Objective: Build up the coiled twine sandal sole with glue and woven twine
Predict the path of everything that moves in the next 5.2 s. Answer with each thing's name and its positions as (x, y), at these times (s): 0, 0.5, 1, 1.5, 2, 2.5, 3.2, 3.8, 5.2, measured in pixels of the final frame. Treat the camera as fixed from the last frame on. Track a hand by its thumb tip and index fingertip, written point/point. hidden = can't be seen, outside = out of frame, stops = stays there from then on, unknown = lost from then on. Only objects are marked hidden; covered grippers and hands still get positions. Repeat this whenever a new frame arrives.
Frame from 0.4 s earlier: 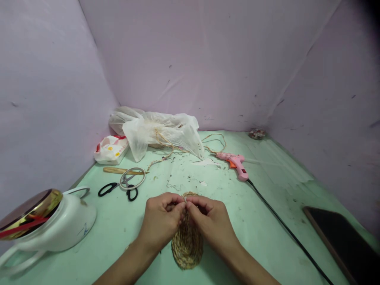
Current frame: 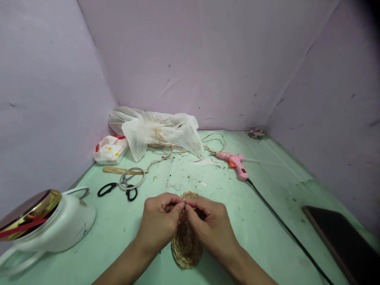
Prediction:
braided twine strand: (182, 207) (182, 206) (183, 206) (183, 207) (183, 205) (182, 205) (183, 205) (183, 205) (178, 227)
right hand: (188, 205)/(177, 206) (188, 207)/(177, 211) (189, 206)/(180, 214) (189, 207)/(181, 216) (189, 207)/(181, 216) (189, 207)/(181, 216) (190, 207)/(182, 214) (190, 206)/(180, 213) (190, 206)/(183, 216)

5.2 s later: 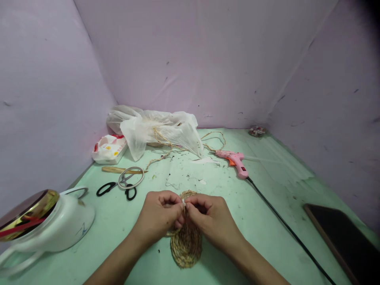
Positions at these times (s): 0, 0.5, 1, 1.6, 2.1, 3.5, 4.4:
braided twine strand: (176, 226) (178, 225) (173, 224) (179, 216) (180, 213) (176, 224) (164, 231)
left hand: (186, 207)/(184, 211) (188, 205)/(186, 204) (184, 202)/(181, 211) (186, 203)/(181, 206) (183, 202)/(181, 203) (185, 202)/(180, 202) (178, 213)/(178, 215)
right hand: (189, 205)/(182, 215) (189, 202)/(184, 207) (187, 202)/(183, 213) (186, 202)/(183, 209) (187, 202)/(184, 211) (184, 199)/(184, 209) (192, 194)/(191, 201)

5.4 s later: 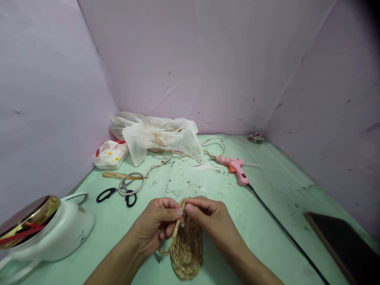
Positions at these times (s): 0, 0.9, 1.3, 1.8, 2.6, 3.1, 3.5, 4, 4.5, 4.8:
braided twine strand: (175, 232) (174, 202) (199, 207) (190, 227) (161, 224) (169, 190) (177, 205) (177, 208) (186, 203) (185, 204)
left hand: (185, 211)/(180, 215) (162, 192)/(158, 193) (170, 193)/(172, 186) (179, 201)/(172, 209) (170, 206)/(161, 212) (149, 182)/(148, 185) (158, 185)/(155, 190) (161, 186)/(157, 193) (174, 200)/(174, 197) (180, 204)/(185, 205)
right hand: (185, 206)/(184, 205) (183, 209)/(177, 215) (190, 202)/(191, 211) (180, 213)/(179, 219) (210, 183)/(202, 193) (186, 219)/(182, 191) (198, 193)/(201, 186) (199, 194)/(196, 195) (201, 192)/(201, 196) (199, 193)/(199, 197)

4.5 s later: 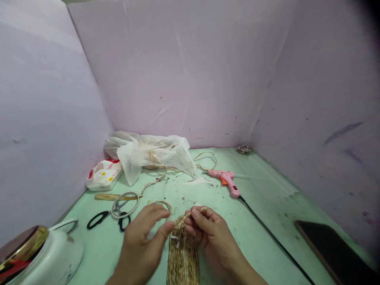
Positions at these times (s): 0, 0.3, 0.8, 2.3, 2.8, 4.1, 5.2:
braided twine strand: (179, 222) (179, 222) (179, 223) (176, 223) (178, 219) (180, 211) (179, 211)
left hand: (167, 220)/(168, 216) (173, 223)/(179, 224) (175, 224)/(176, 236) (172, 235)/(172, 238) (170, 222)/(170, 209) (168, 219)/(170, 222) (171, 223)/(167, 220)
right hand: (192, 209)/(194, 213) (191, 210)/(192, 214) (190, 206)/(189, 215) (198, 222)/(194, 226) (198, 220)/(194, 222) (196, 220)/(192, 219) (194, 221)/(194, 219)

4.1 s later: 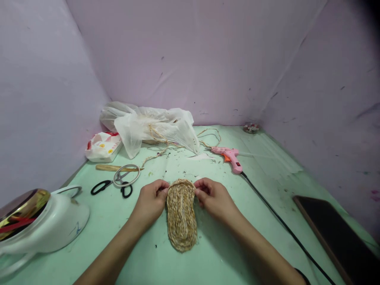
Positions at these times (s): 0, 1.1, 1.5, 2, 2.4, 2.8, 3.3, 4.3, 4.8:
braided twine strand: (181, 183) (180, 183) (180, 182) (180, 183) (180, 183) (180, 181) (180, 180) (180, 177) (180, 174)

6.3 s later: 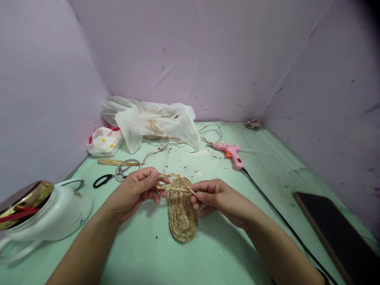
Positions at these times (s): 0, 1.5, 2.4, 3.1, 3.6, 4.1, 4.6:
braided twine strand: (178, 180) (181, 190) (186, 186) (194, 185) (185, 180) (177, 181) (179, 184)
left hand: (161, 174)/(162, 184) (179, 190)/(180, 204) (180, 182)/(181, 202) (184, 191)/(180, 206) (173, 187)/(166, 196) (160, 183)/(152, 194) (162, 182)/(170, 174)
right hand: (192, 197)/(187, 193) (182, 190)/(178, 187) (202, 168)/(198, 170) (211, 167)/(210, 168) (204, 170)/(205, 170) (200, 180)/(194, 178) (196, 183)/(195, 186)

